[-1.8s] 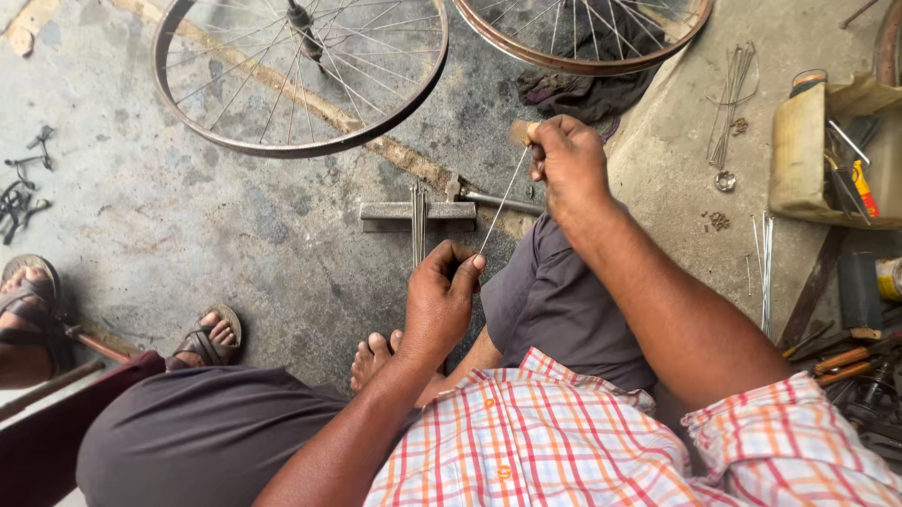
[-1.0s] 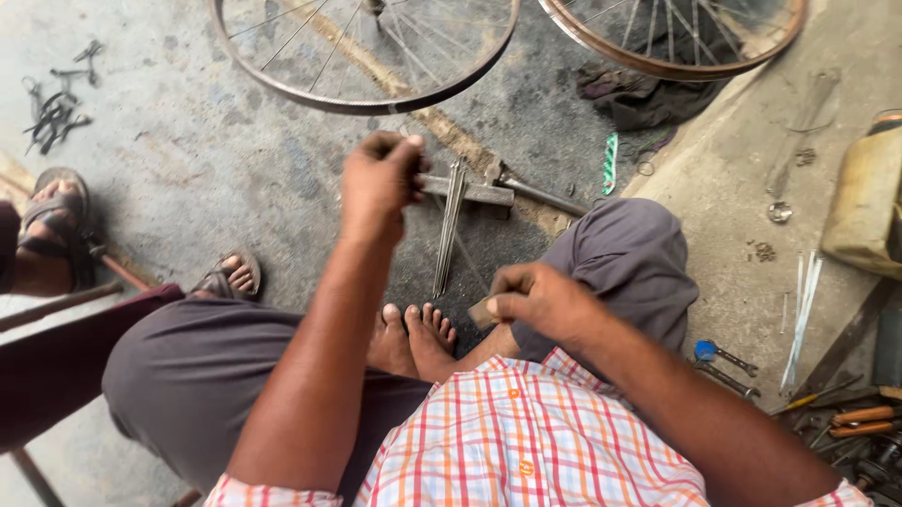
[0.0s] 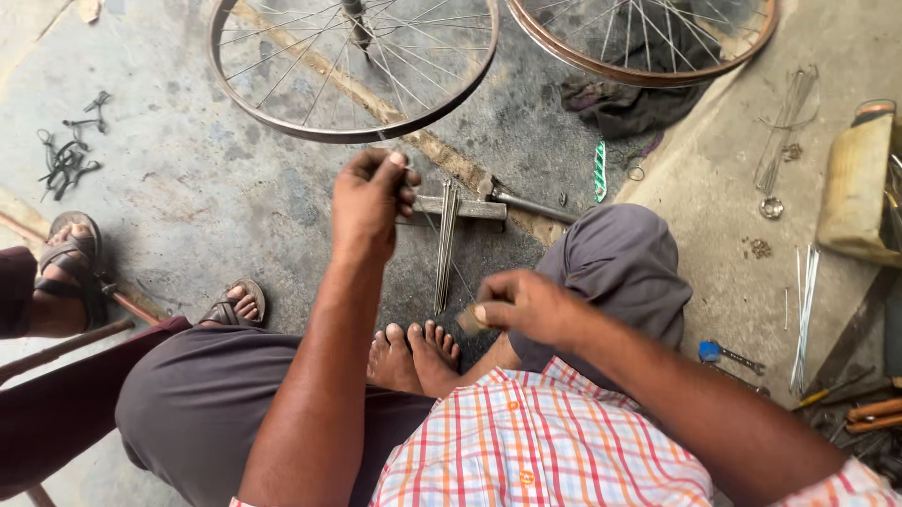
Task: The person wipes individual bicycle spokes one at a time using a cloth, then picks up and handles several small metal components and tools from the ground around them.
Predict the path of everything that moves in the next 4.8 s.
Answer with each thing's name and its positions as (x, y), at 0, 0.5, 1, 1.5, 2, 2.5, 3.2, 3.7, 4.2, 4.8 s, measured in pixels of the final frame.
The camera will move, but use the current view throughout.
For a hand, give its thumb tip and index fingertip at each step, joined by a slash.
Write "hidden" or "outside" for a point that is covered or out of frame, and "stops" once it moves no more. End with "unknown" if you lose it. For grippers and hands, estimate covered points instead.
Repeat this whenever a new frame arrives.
small brown sandpaper piece: (471, 320) (471, 281) (472, 264) (483, 316) (480, 287) (484, 292) (475, 286) (471, 319) (515, 263) hidden
thin steel bicycle spoke: (430, 230) (466, 252) (481, 259) (444, 222) (447, 192) (449, 193) (467, 243) (418, 231) (471, 244) (776, 287)
left hand: (407, 156)/(408, 162) (437, 178)/(427, 189) (450, 174)/(445, 185) (415, 157)/(420, 161) (444, 188)/(453, 177) (453, 191)/(452, 191) (448, 175)/(431, 186) (376, 150)/(378, 153) (424, 155)/(438, 150) (454, 239)/(439, 230)
right hand: (476, 300)/(486, 304) (475, 275)/(478, 280) (477, 267)/(482, 276) (482, 305)/(492, 308) (487, 283)/(495, 292) (489, 286)/(500, 295) (480, 284)/(491, 290) (476, 310)/(484, 312) (517, 250)/(513, 244) (777, 290)/(782, 291)

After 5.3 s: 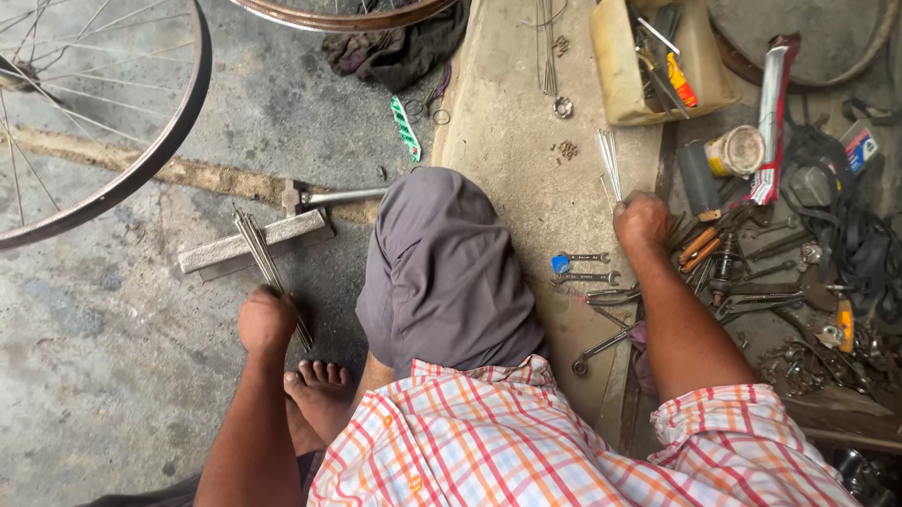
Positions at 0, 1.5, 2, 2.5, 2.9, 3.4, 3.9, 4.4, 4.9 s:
small brown sandpaper piece: hidden (431, 150) (273, 245) (310, 171) (331, 153) (314, 243) (338, 156) (324, 233) (321, 180)
thin steel bicycle spoke: hidden (253, 275) (264, 263) (316, 234) (328, 228) (315, 196) (333, 203) (329, 195) (326, 192)
left hand: (290, 295)/(273, 301) (249, 305)/(253, 299) (264, 292)/(278, 290) (310, 294)/(326, 296) (315, 306)/(315, 297) (314, 288)/(328, 298) (316, 295)/(334, 302) (323, 290)/(343, 299) (324, 288)/(336, 298)
right hand: (616, 206)/(624, 205) (432, 158)/(421, 125) (277, 241)/(275, 236) (324, 169)/(328, 170) (348, 154)/(348, 159) (328, 238)/(339, 245) (359, 159)/(377, 171) (332, 236)/(345, 235) (344, 181)/(349, 196)

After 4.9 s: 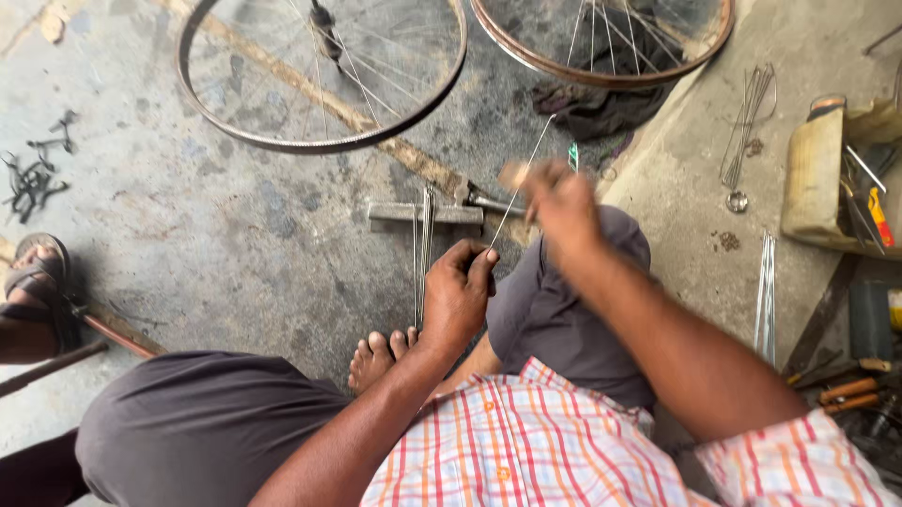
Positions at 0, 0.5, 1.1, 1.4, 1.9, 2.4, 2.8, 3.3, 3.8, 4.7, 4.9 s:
small brown sandpaper piece: (514, 175) (472, 276) (458, 313) (459, 284) (467, 295) (463, 300) (463, 322) (456, 255) (466, 324) (470, 301) (470, 302)
thin steel bicycle spoke: (521, 183) (479, 271) (446, 271) (463, 268) (461, 264) (455, 261) (430, 239) (467, 252) (426, 228) (435, 200) (435, 203)
left hand: (491, 252)/(493, 265) (430, 196)/(424, 192) (416, 182)/(405, 197) (431, 187)/(429, 193) (425, 180)/(423, 188) (436, 184)/(425, 197) (408, 174)/(401, 187) (449, 189)/(448, 197) (393, 167)/(406, 169) (432, 197)/(445, 190) (445, 194)/(436, 205)
right hand: (531, 183)/(529, 196) (481, 268)/(484, 273) (468, 290)/(475, 292) (469, 268)/(471, 271) (470, 299)/(482, 303) (468, 281)/(479, 285) (467, 313)/(480, 315) (465, 263)/(469, 270) (465, 314)/(475, 321) (473, 298)/(485, 306) (478, 296)/(484, 304)

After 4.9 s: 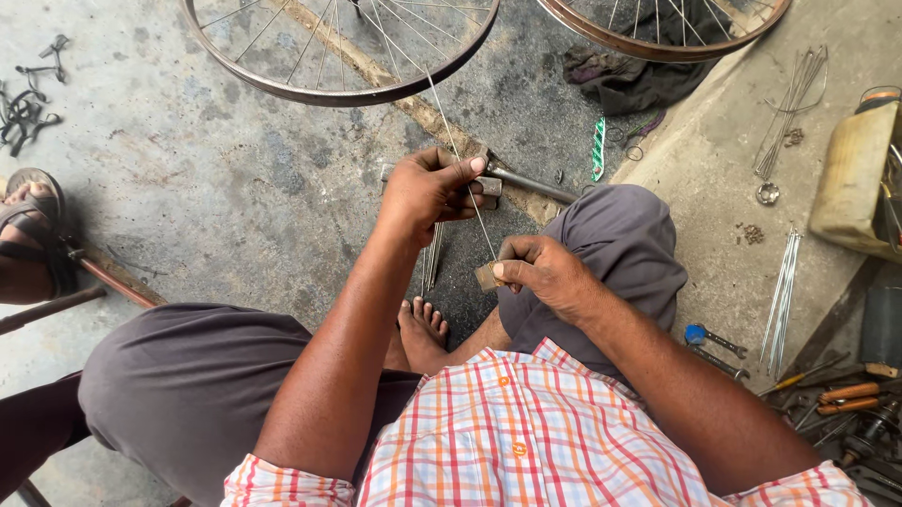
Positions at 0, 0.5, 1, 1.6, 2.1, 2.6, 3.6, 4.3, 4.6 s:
small brown sandpaper piece: (488, 276) (491, 279) (493, 243) (601, 123) (606, 127) (597, 152) (603, 154) (564, 225) (592, 158)
thin steel bicycle spoke: (464, 169) (464, 170) (503, 229) (568, 199) (570, 192) (579, 190) (607, 164) (610, 168) (609, 151)
left hand: (475, 160)/(464, 171) (472, 162)/(460, 168) (517, 189)/(500, 198) (539, 271)/(530, 273) (537, 263)/(534, 256) (540, 261)/(537, 247) (545, 237)/(545, 229) (555, 232)/(554, 236) (556, 230)/(564, 247)
right hand: (497, 272)/(502, 280) (498, 273)/(504, 280) (503, 237)/(503, 247) (610, 123)/(608, 132) (616, 128)/(617, 130) (608, 150)/(608, 156) (626, 157)/(624, 159) (588, 193)/(587, 196) (604, 170)/(612, 166)

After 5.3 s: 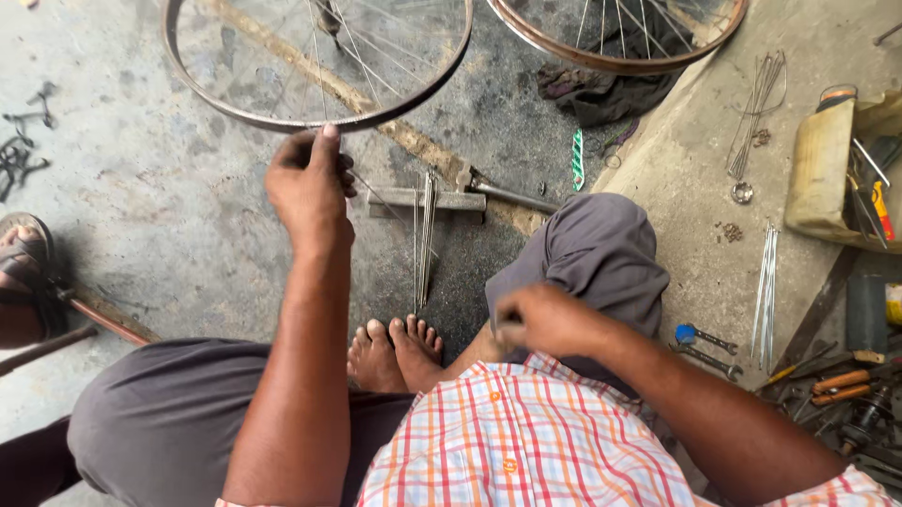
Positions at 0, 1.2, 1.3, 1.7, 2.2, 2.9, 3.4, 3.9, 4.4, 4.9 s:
small brown sandpaper piece: (503, 335) (705, 252) (718, 246) (550, 192) (484, 195) (505, 213) (575, 154) (546, 194) (537, 189) (568, 162)
thin steel bicycle spoke: (402, 230) hidden hidden (790, 292) stops
thin steel bicycle spoke: hidden hidden (400, 250) (389, 242) (487, 182) (541, 187) (549, 205) (559, 193) (547, 196) (549, 203)
left hand: (346, 126)/(353, 136) (409, 254)/(401, 251) (403, 249)/(398, 249) (393, 231)/(391, 231) (470, 231)/(472, 235) (499, 254)/(511, 246) (509, 265)/(509, 267) (517, 251)/(522, 258) (509, 256)/(508, 259) (514, 259)/(509, 263)
right hand: (497, 323)/(500, 314) (742, 285)/(755, 291) (723, 260)/(732, 270) (560, 191)/(564, 194) (496, 201)/(494, 201) (529, 207)/(532, 210) (591, 168)/(586, 187) (561, 200)/(560, 207) (553, 192)/(552, 206) (577, 167)/(577, 176)

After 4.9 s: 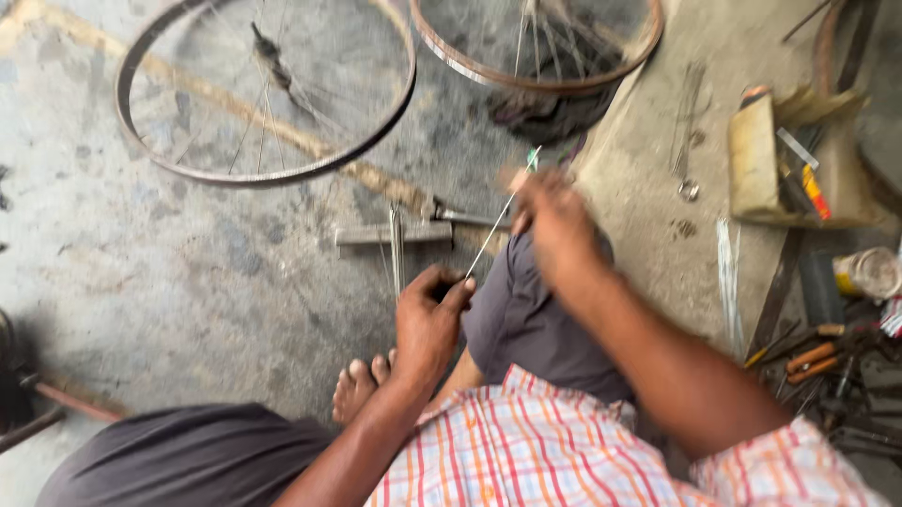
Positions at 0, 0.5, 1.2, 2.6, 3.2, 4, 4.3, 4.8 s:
small brown sandpaper piece: (513, 177) (475, 235) (449, 289) (447, 338) (428, 281) (446, 306) (446, 306) (467, 251)
thin steel bicycle spoke: (500, 218) (503, 207) (447, 272) (396, 262) (434, 274) (380, 215) (385, 214) (468, 182)
left hand: (474, 278)/(470, 281) (472, 273)/(470, 276) (414, 220)/(426, 214) (370, 198)/(357, 211) (396, 217)/(398, 217) (401, 220)/(405, 224) (400, 222)/(405, 219) (460, 243)/(452, 253)
right hand: (522, 182)/(524, 190) (482, 235)/(491, 246) (455, 284)/(462, 291) (452, 335)/(461, 332) (435, 265)/(437, 270) (450, 303)/(458, 309) (451, 299)/(460, 306) (477, 243)/(480, 243)

